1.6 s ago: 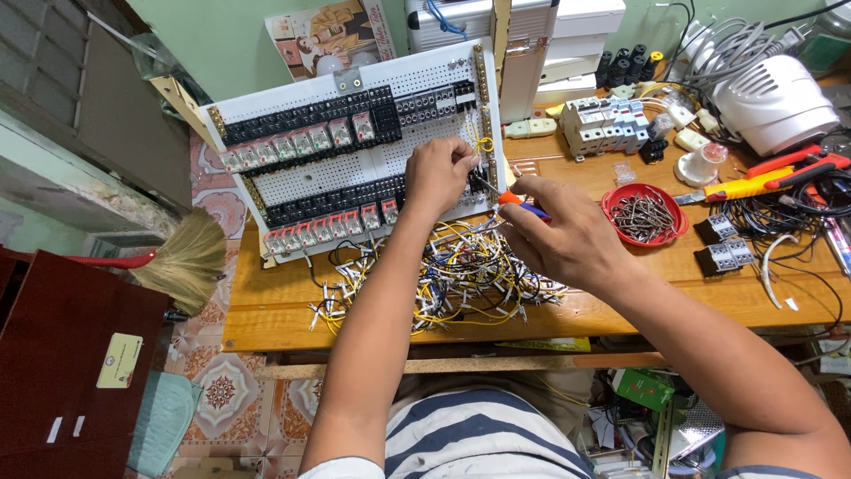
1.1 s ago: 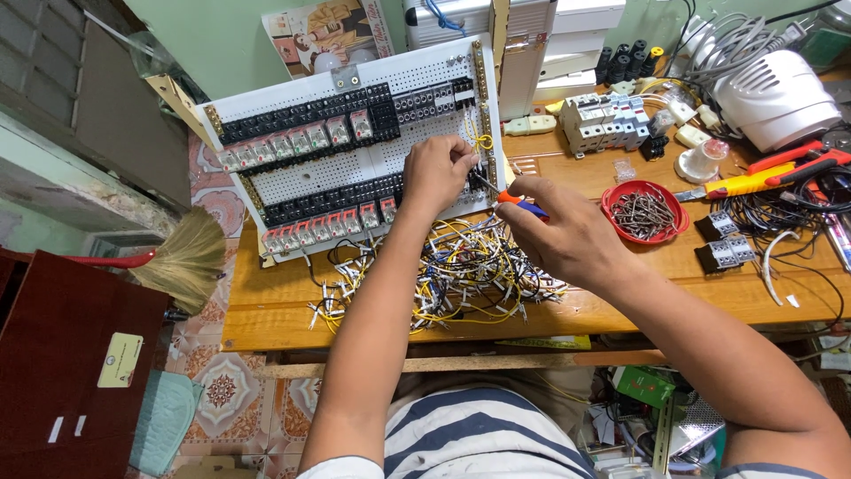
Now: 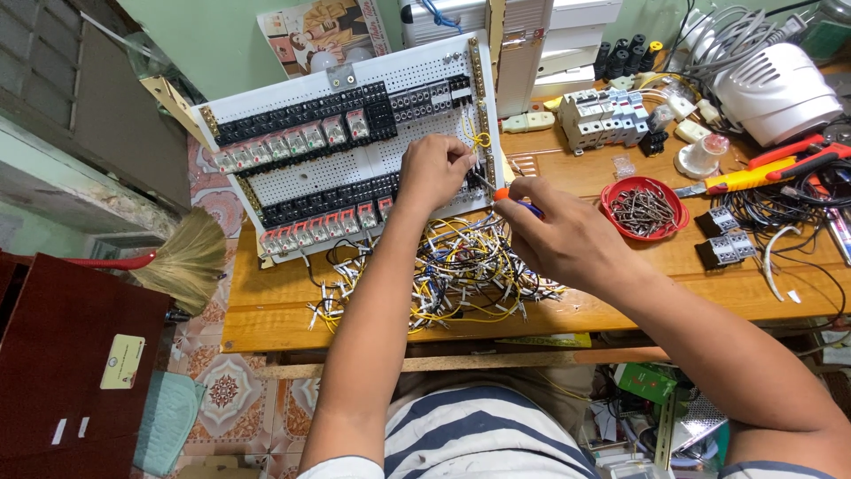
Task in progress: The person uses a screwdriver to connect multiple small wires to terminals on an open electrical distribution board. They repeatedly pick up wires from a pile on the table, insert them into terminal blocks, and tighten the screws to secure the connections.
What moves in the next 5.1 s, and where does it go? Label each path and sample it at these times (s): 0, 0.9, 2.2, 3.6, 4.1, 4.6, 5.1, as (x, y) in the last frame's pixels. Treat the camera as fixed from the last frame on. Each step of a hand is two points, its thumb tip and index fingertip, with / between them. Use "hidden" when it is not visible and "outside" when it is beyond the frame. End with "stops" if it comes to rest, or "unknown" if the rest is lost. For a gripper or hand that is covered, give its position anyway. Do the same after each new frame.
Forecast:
screwdriver with orange and blue handle: (504, 196) (501, 194) (507, 195) (507, 200) (709, 242) (696, 263) (704, 267)
left hand: (469, 159)/(471, 157) (467, 158)/(471, 157) (472, 142)/(463, 152) (468, 137)/(465, 134) (526, 253)/(522, 234) (541, 246)/(538, 252) (535, 221)/(536, 221)
right hand: (514, 220)/(501, 209) (511, 220)/(499, 197) (516, 213)/(515, 216) (517, 221)/(513, 218) (743, 268)/(725, 238) (713, 279)/(712, 267) (723, 284)/(721, 268)

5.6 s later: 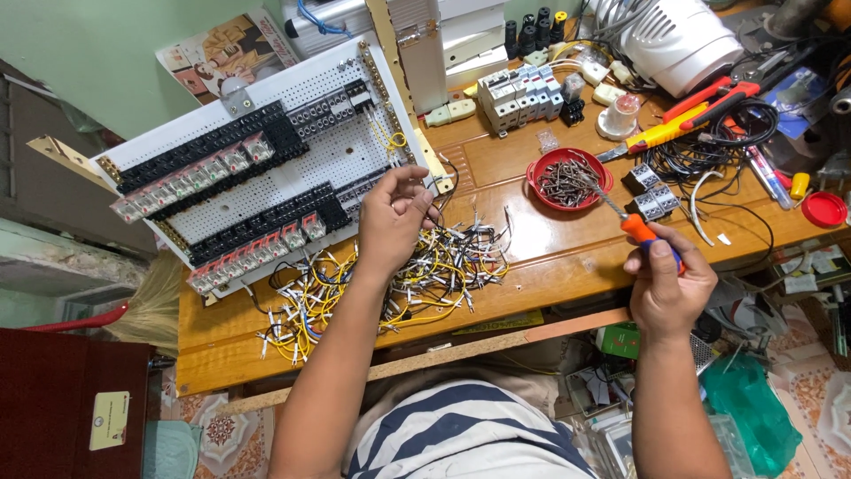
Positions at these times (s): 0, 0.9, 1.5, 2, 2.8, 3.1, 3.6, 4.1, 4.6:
screwdriver with orange and blue handle: (636, 228) (608, 232) (537, 229) (587, 211) (519, 259) (498, 273) (501, 257) (515, 212) (523, 171)
short white jumper wire: hidden hidden (503, 239) (497, 223) (463, 257) (449, 260) (467, 259) (457, 212) (371, 138)
left hand: (429, 195)/(427, 174) (435, 206)/(435, 187) (464, 209)/(459, 192) (496, 257)/(493, 233) (466, 255)/(476, 236) (437, 253)/(459, 247) (472, 277)/(472, 261) (448, 202)/(446, 197) (375, 133)/(375, 137)
right hand: (655, 244)/(653, 230) (574, 246)/(581, 235) (510, 244)/(511, 232) (539, 220)/(541, 210) (475, 279)/(480, 259) (461, 277)/(463, 276) (470, 261)/(468, 246) (481, 219)/(482, 197) (505, 188)/(504, 152)

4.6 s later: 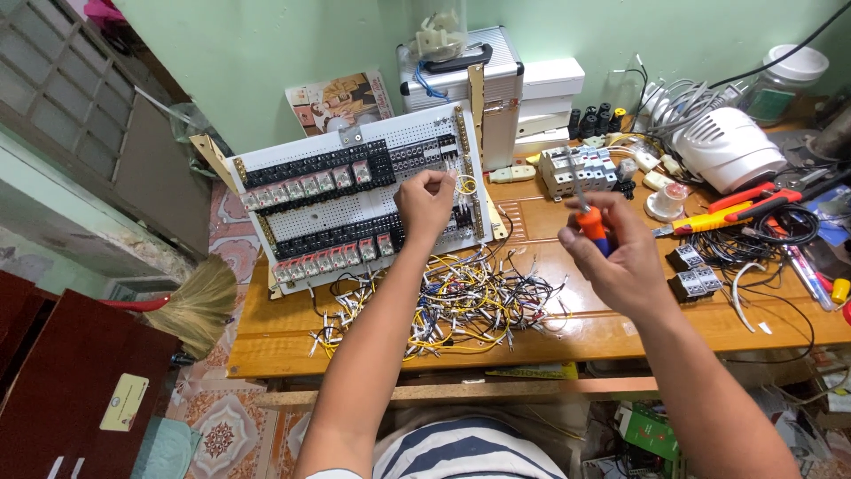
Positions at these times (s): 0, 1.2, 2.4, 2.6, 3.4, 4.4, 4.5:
screwdriver with orange and blue handle: (589, 221) (500, 167) (469, 161) (452, 154) hidden hidden hidden
left hand: (453, 176)/(451, 180) (432, 181)/(438, 186) (448, 172)/(454, 175) (453, 175)/(457, 180) (457, 177)/(460, 182) (450, 178)/(458, 190) (445, 181)/(456, 190)
right hand: (571, 233)/(574, 204) (507, 174)/(512, 161) (470, 169)/(476, 164) (468, 172)/(471, 168) (457, 152)/(451, 144) (451, 159)/(428, 149) (450, 158)/(441, 148)

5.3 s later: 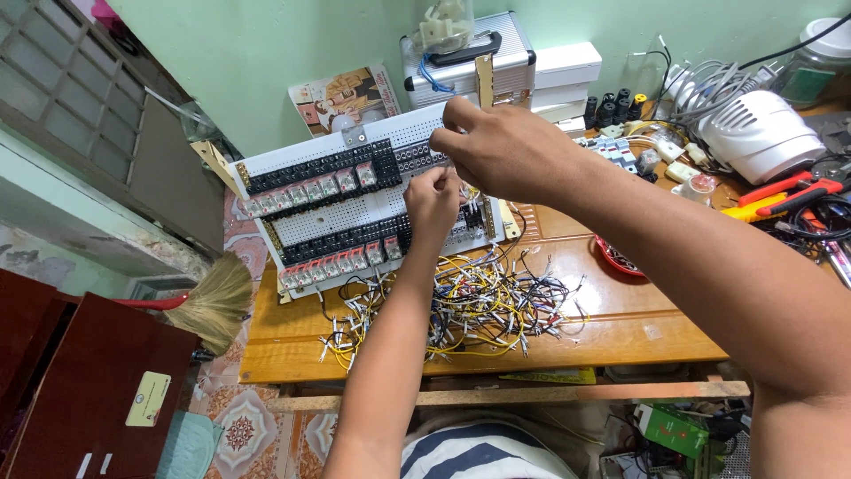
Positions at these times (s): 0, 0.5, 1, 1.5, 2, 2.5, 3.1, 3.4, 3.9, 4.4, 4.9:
screwdriver with orange and blue handle: hidden hidden hidden hidden hidden hidden hidden (513, 215) (498, 241) (488, 235) (486, 237)
left hand: (455, 176)/(465, 182) (454, 174)/(466, 181) (453, 169)/(461, 176) (456, 166)/(461, 172) (450, 172)/(458, 176) (455, 199)/(460, 191) stops
right hand: (453, 150)/(446, 145) (451, 155)/(442, 144) (461, 154)/(454, 142) (462, 155)/(449, 139) (455, 158)/(453, 149) (451, 162)/(460, 156) (474, 169)/(475, 163) (515, 232)/(520, 219) (507, 257)/(508, 246) (488, 258)/(496, 246) (488, 262)/(491, 254)

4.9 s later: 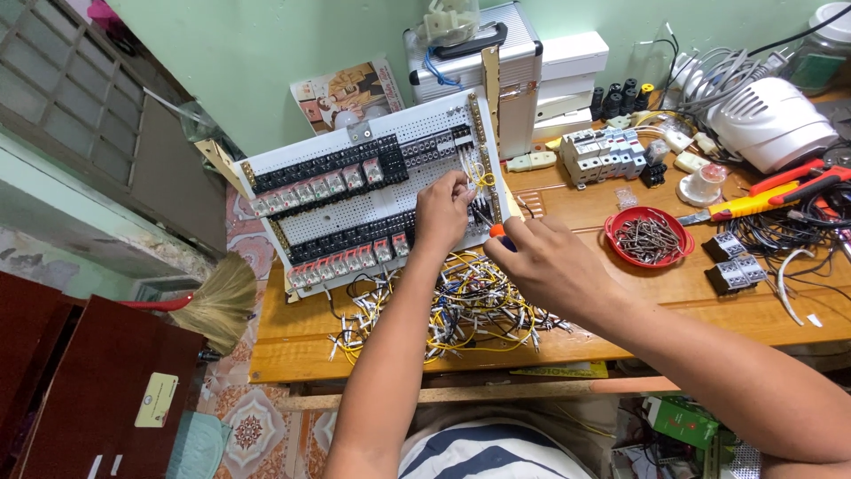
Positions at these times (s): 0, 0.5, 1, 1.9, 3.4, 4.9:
right hand: (500, 257)/(503, 248) (498, 249)/(487, 242) (495, 252)/(481, 243) (492, 249)/(483, 240) (504, 249)/(487, 237) (502, 252)/(499, 248)

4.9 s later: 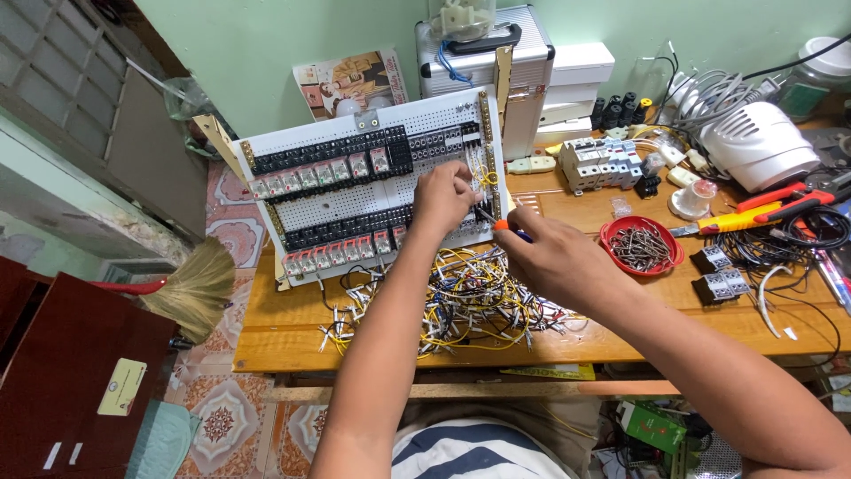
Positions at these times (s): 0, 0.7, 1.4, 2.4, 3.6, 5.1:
screwdriver with orange and blue handle: (501, 226) (499, 227) (539, 251) (647, 300) (657, 326) (601, 331)
short white jumper wire: hidden hidden hidden hidden (551, 259) (552, 282)
left hand: (478, 196)/(473, 182) (476, 193)/(475, 180) (476, 179)/(474, 184) (484, 181)/(472, 181) (526, 259)/(545, 259) (531, 314)/(559, 307)
right hand: (511, 248)/(508, 243) (511, 251)/(508, 246) (550, 258)/(557, 250) (689, 295)/(687, 302) (699, 319)/(692, 321) (554, 330)/(564, 282)

